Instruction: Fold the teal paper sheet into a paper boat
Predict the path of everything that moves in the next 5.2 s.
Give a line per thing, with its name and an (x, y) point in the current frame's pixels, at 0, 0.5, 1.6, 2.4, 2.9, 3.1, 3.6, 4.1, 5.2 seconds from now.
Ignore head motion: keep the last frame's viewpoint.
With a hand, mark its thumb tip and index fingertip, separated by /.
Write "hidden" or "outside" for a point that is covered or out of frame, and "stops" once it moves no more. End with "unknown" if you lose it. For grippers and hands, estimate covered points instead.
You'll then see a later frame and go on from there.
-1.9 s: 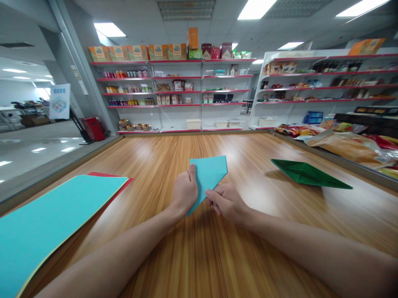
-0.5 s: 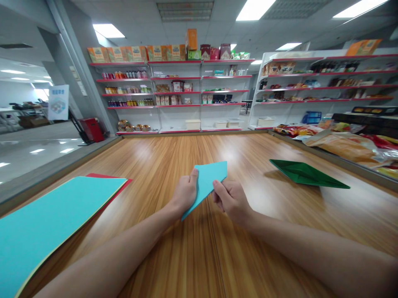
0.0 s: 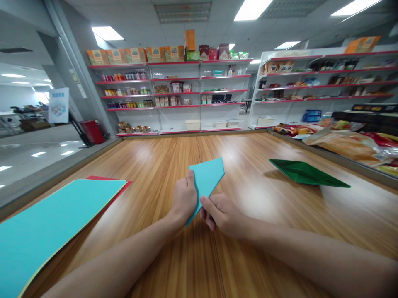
folded teal paper sheet: (205, 180) (208, 179) (191, 165) (202, 168) (195, 161) (203, 164) (212, 171) (212, 172) (208, 175)
left hand: (195, 168)/(193, 190) (198, 168)/(196, 191) (178, 167)/(183, 184) (198, 171)/(194, 190) (191, 170)/(191, 190) (196, 171)/(196, 190) (202, 171)/(200, 194) (201, 173)/(199, 195) (198, 174)/(196, 193)
right hand: (201, 196)/(205, 221) (194, 218)/(204, 246) (196, 204)/(202, 224) (199, 209)/(208, 228) (200, 204)/(206, 219) (203, 203)/(208, 216) (205, 207)/(209, 218) (208, 197)/(214, 210) (214, 186)/(220, 197)

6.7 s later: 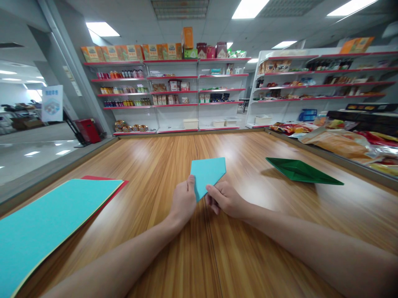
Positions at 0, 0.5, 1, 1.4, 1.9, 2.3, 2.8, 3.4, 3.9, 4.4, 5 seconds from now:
folded teal paper sheet: (205, 174) (208, 174) (208, 174) (204, 173) (202, 170) (204, 173) (197, 173) (199, 168) (204, 172) (204, 174) (202, 174)
left hand: (196, 174)/(195, 195) (198, 174)/(197, 195) (199, 175)/(200, 194) (198, 176)/(195, 194) (194, 175)/(190, 194) (196, 173)/(191, 193) (191, 173)/(186, 193) (189, 170)/(187, 191) (196, 173)/(195, 194) (198, 173)/(197, 192) (194, 170)/(193, 189)
right hand: (206, 186)/(210, 206) (202, 193)/(208, 215) (204, 191)/(211, 211) (200, 195)/(208, 216) (194, 205)/(207, 229) (197, 206)/(209, 228) (192, 220)/(206, 241) (194, 215)/(206, 235) (200, 205)/(209, 221) (206, 189)/(213, 204) (213, 178)/(219, 190)

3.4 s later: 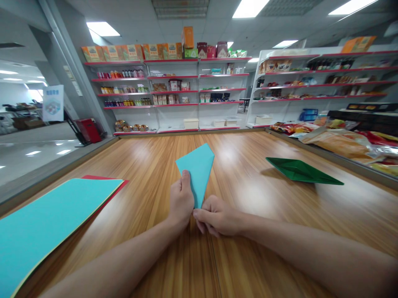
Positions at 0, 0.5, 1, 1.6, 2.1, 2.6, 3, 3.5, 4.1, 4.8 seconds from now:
folded teal paper sheet: (198, 168) (203, 172) (204, 174) (201, 174) (201, 176) (199, 180) (200, 177) (196, 174) (193, 173) (187, 166)
left hand: (188, 170)/(186, 191) (195, 173)/(194, 193) (197, 173)/(197, 192) (193, 170)/(192, 189) (194, 174)/(194, 189) (196, 172)/(192, 188) (202, 179)/(198, 193) (198, 176)/(191, 192) (193, 174)/(186, 191) (182, 168)/(183, 185)
right hand: (193, 215)/(205, 234) (199, 205)/(208, 220) (205, 189)/(212, 204) (212, 177)/(218, 190) (212, 176)/(217, 192) (215, 170)/(218, 191) (205, 184)/(211, 208) (193, 203)/(201, 228) (188, 215)/(201, 236) (192, 202)/(202, 223)

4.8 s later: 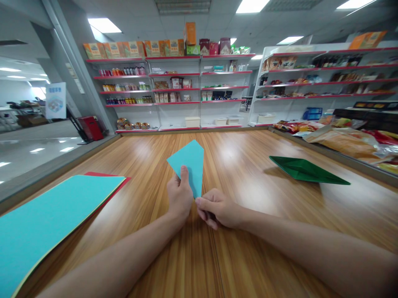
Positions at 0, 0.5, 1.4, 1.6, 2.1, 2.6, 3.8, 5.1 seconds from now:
folded teal paper sheet: (190, 164) (207, 173) (213, 164) (213, 165) (219, 160) (214, 164) (219, 167) (205, 178)
left hand: (184, 166)/(186, 183) (203, 168)/(198, 187) (205, 176)/(207, 193) (205, 177)/(206, 195) (212, 183)/(213, 198) (211, 181)/(211, 197) (216, 184)/(214, 203) (207, 176)/(199, 193)
right hand: (195, 200)/(205, 222) (207, 194)/(221, 207) (203, 200)/(214, 214) (205, 202)/(209, 214) (212, 180)/(218, 192) (219, 174)/(224, 186) (211, 184)/(216, 202) (216, 170)/(222, 193)

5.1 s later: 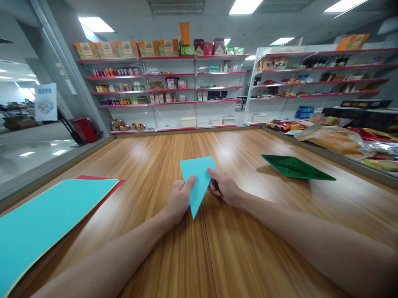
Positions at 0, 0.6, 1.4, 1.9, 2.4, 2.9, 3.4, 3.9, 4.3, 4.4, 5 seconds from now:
folded teal paper sheet: (198, 178) (187, 165) (186, 164) (189, 161) (200, 191) (196, 214) (196, 218) (196, 217) (197, 220) (197, 221) (198, 225)
left hand: (199, 176)/(191, 194) (187, 168)/(183, 188) (200, 178)/(195, 174) (195, 176)/(197, 177) (196, 188)/(196, 176) (193, 190)/(195, 197) (196, 202)/(194, 203) (197, 203)/(196, 203) (198, 207)/(199, 204) (199, 207)/(199, 205) (199, 217)/(199, 210)
right hand: (208, 170)/(214, 192) (188, 201)/(206, 223) (192, 190)/(200, 201) (200, 178)/(202, 201) (207, 173)/(200, 182) (200, 195)/(196, 195) (200, 201)/(196, 201) (199, 200)/(198, 200) (196, 193)/(195, 190) stops

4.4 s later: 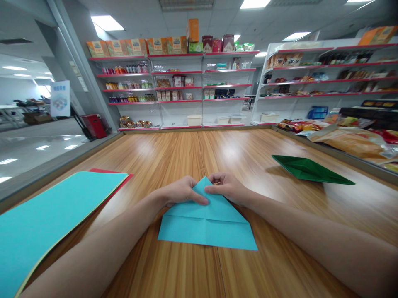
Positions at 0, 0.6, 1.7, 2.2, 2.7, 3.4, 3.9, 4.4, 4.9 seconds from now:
folded teal paper sheet: (206, 218) (207, 222) (207, 208) (208, 209) (208, 212) (200, 175) (207, 180) (209, 182) (211, 185)
left hand: (209, 204)/(208, 202) (209, 214)/(208, 207) (200, 205)/(206, 201) (206, 198)/(209, 199) (206, 205)/(207, 202) (194, 162)/(194, 162) (194, 172)/(196, 171) (199, 175)/(199, 175) (197, 183)/(196, 183)
right hand: (206, 190)/(206, 188) (206, 187)/(205, 187) (215, 204)/(208, 198) (212, 199)/(207, 197) (210, 203)/(210, 201) (213, 168)/(209, 176) (211, 176)/(206, 175) (211, 175)/(207, 174) (211, 183)/(206, 175)

